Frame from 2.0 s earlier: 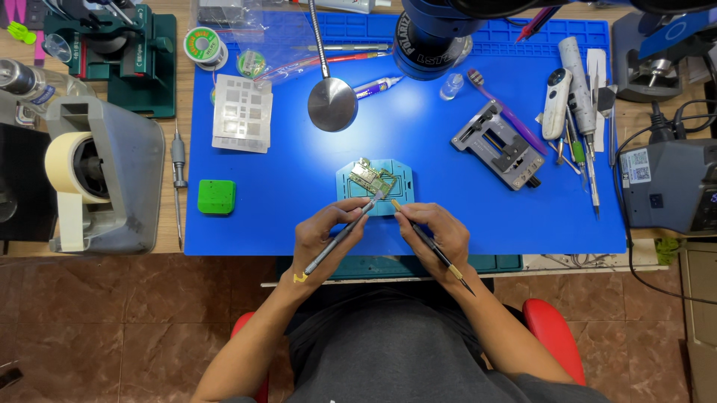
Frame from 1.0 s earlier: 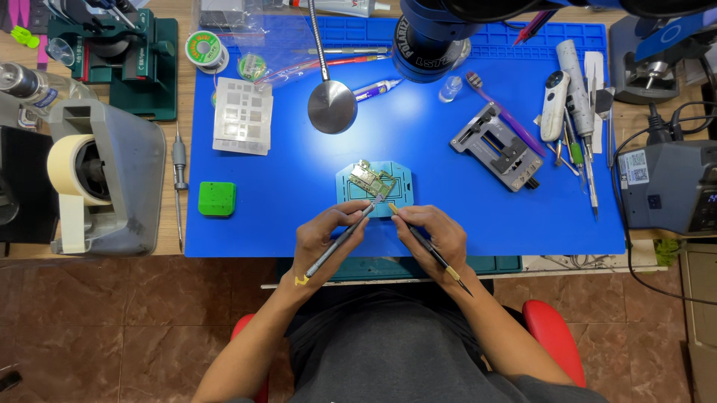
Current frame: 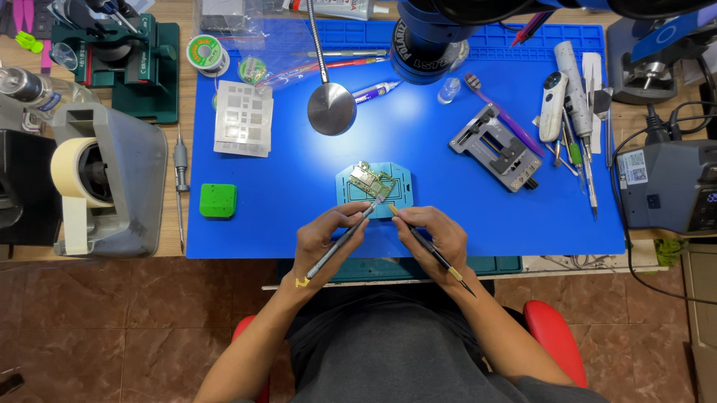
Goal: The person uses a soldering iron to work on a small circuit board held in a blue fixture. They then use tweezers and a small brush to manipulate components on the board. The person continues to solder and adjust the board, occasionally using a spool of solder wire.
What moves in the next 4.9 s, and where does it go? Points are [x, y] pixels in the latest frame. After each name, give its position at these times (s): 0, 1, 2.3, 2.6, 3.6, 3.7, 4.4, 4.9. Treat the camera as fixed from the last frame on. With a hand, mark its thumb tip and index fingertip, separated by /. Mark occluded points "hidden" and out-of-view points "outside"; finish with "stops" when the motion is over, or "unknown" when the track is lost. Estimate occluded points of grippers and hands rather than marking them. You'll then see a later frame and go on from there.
silver metal scraper knife: [339, 241] [317, 223] [324, 231] stops
left hand: [365, 222]/[359, 227] [354, 207]/[357, 198] [361, 212]/[360, 202] stops

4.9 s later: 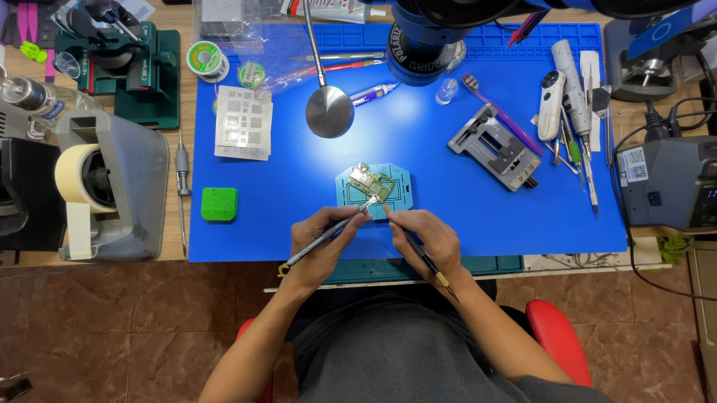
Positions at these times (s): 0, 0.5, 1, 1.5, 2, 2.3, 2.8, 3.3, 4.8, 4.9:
silver metal scraper knife: [326, 234] [249, 181] [299, 138] [299, 159] stops
black and gold scalpel: [419, 250] [438, 232] [427, 235] [432, 240] [423, 234] [422, 240] [418, 245] [516, 192] [439, 152] [439, 152]
left hand: [363, 216]/[361, 207] [268, 174]/[270, 163] [306, 159]/[290, 154] [364, 204]/[368, 194] [364, 198]/[368, 183] [364, 199]/[368, 184] [363, 200]/[367, 185] [366, 195]/[370, 171] [379, 195]/[380, 179] [377, 197]/[378, 181]
right hand: [390, 226]/[388, 214] [420, 210]/[420, 205] [411, 218]/[409, 206] [417, 229]/[413, 221] [411, 229]/[408, 222] [408, 236]/[405, 227] [408, 241]/[400, 233] [488, 180]/[485, 177] [538, 159]/[550, 159] [649, 184]/[641, 188]

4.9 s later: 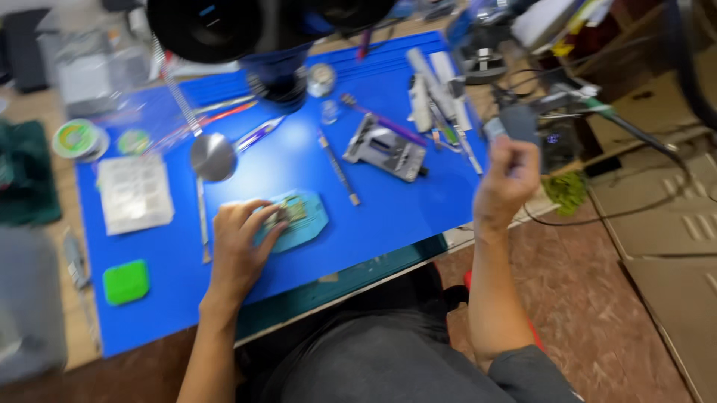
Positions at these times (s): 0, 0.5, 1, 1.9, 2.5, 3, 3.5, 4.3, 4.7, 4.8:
soldering iron with green grip: [616, 119] [621, 115] [527, 187] [336, 212] stops
left hand: [286, 222]/[280, 207] [284, 226]/[279, 204] [284, 223]/[282, 207] [275, 222]/[258, 193] stops
right hand: [496, 145]/[493, 150] [597, 105]/[605, 95] [519, 189]/[527, 176] [336, 216]/[331, 206] stops

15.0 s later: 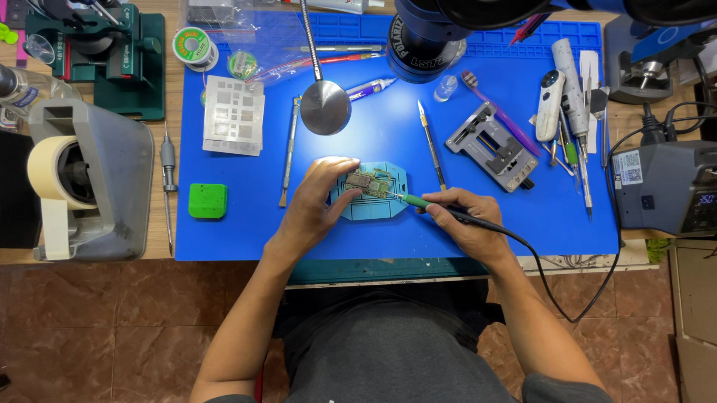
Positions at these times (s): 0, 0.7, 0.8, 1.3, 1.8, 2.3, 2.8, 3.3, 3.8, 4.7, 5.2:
soldering iron with green grip: [440, 210] [439, 209] [441, 208] [442, 214] [437, 219] [435, 220] [434, 218] [434, 220] [441, 218] [638, 378] [705, 345]
right hand: [427, 205]/[423, 197] [425, 204]/[420, 195] [425, 203]/[421, 195] [426, 211]/[424, 199] [422, 214]/[418, 202] [421, 216]/[417, 206] [419, 212]/[415, 202] [419, 216]/[416, 205] [426, 213]/[422, 201] [628, 364]/[629, 345] [682, 324]/[695, 310]

